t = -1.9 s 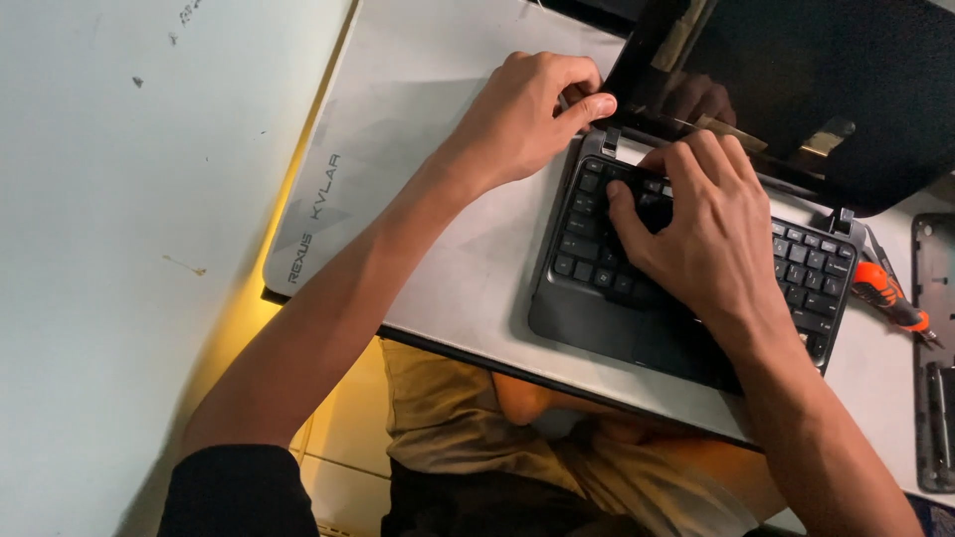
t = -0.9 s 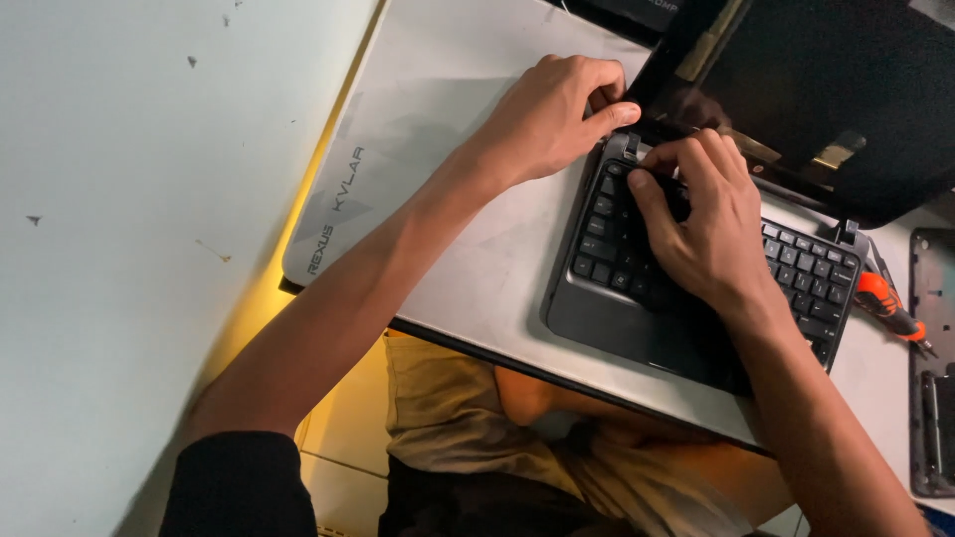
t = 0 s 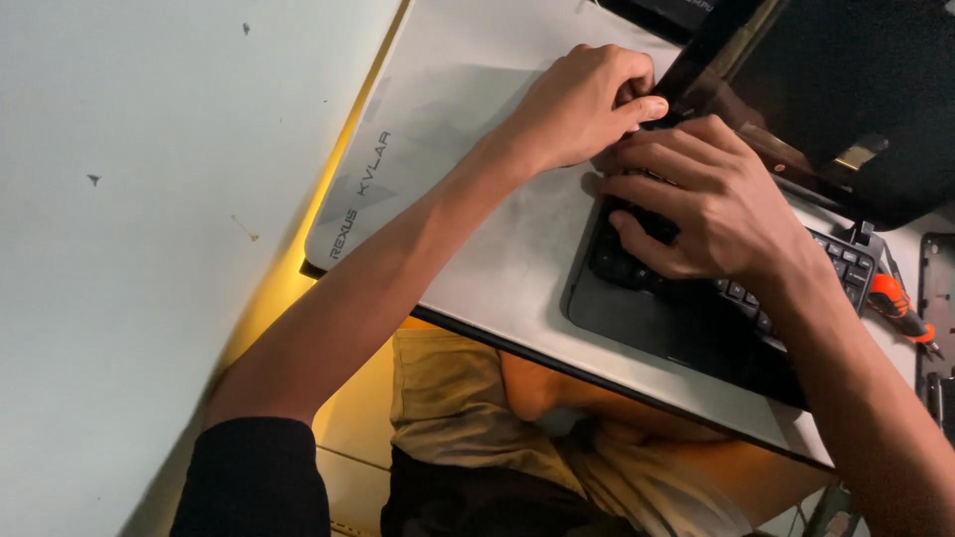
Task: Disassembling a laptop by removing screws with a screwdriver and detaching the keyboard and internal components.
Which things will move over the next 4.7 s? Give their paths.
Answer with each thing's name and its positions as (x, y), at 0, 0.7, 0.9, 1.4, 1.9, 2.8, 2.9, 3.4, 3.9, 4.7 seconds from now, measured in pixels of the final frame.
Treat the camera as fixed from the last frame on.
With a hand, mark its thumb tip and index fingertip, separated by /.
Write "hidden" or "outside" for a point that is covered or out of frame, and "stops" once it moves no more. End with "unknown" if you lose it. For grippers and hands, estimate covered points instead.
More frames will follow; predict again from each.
small HP laptop with blue lid: (761, 186) (779, 198) (781, 195) (778, 195) (776, 196) (777, 200) (777, 200) (763, 200) (766, 223) (750, 285)
left hand: (662, 103)/(623, 115) (646, 101)/(620, 118) (620, 106)/(627, 120) (603, 110)/(611, 119) (630, 104)/(611, 113) (640, 105)/(613, 114) (637, 105)/(613, 114) (659, 108)/(630, 120) (642, 147)/(652, 118) (650, 222)/(668, 167)
right hand: (615, 208)/(596, 187) (598, 206)/(621, 183) (597, 206)/(615, 183) (576, 218)/(615, 191) (601, 205)/(614, 201) (580, 210)/(581, 198) (580, 209)/(579, 196) (864, 54)/(899, 33) outside (698, 367)/(722, 349)

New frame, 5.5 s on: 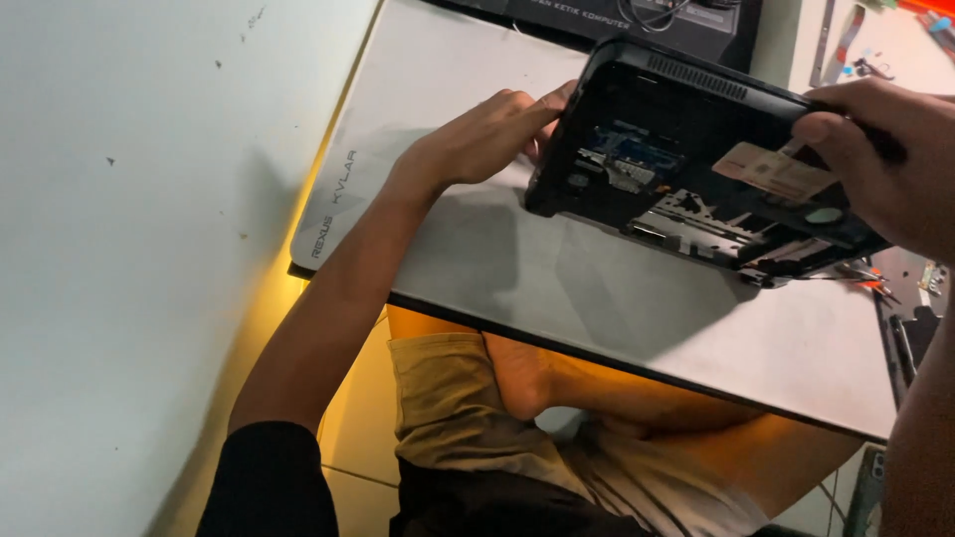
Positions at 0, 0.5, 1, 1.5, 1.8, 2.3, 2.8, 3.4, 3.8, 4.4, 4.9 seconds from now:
small HP laptop with blue lid: (716, 167) (721, 158) (723, 159) (721, 164) (721, 163) (720, 165) (717, 160) (703, 160) (690, 153) (726, 196) (712, 216)
left hand: (575, 95)/(564, 167) (573, 86)/(550, 158) (567, 87)/(547, 154) (568, 85)/(544, 142) (564, 86)/(545, 142) (565, 87)/(541, 146) (566, 84)/(539, 138) (558, 91)/(523, 133) (527, 94)/(516, 131) (524, 97)/(557, 86) (549, 178)/(589, 135)
right hand: (803, 114)/(802, 114) (815, 93)/(808, 91) (800, 92)/(803, 91) (794, 93)/(797, 97) (793, 93)/(800, 93) (793, 95)/(798, 97) (787, 95)/(795, 91) (777, 103)/(792, 90) (775, 112)/(794, 93) (770, 202)/(812, 194) (783, 231)/(793, 214)

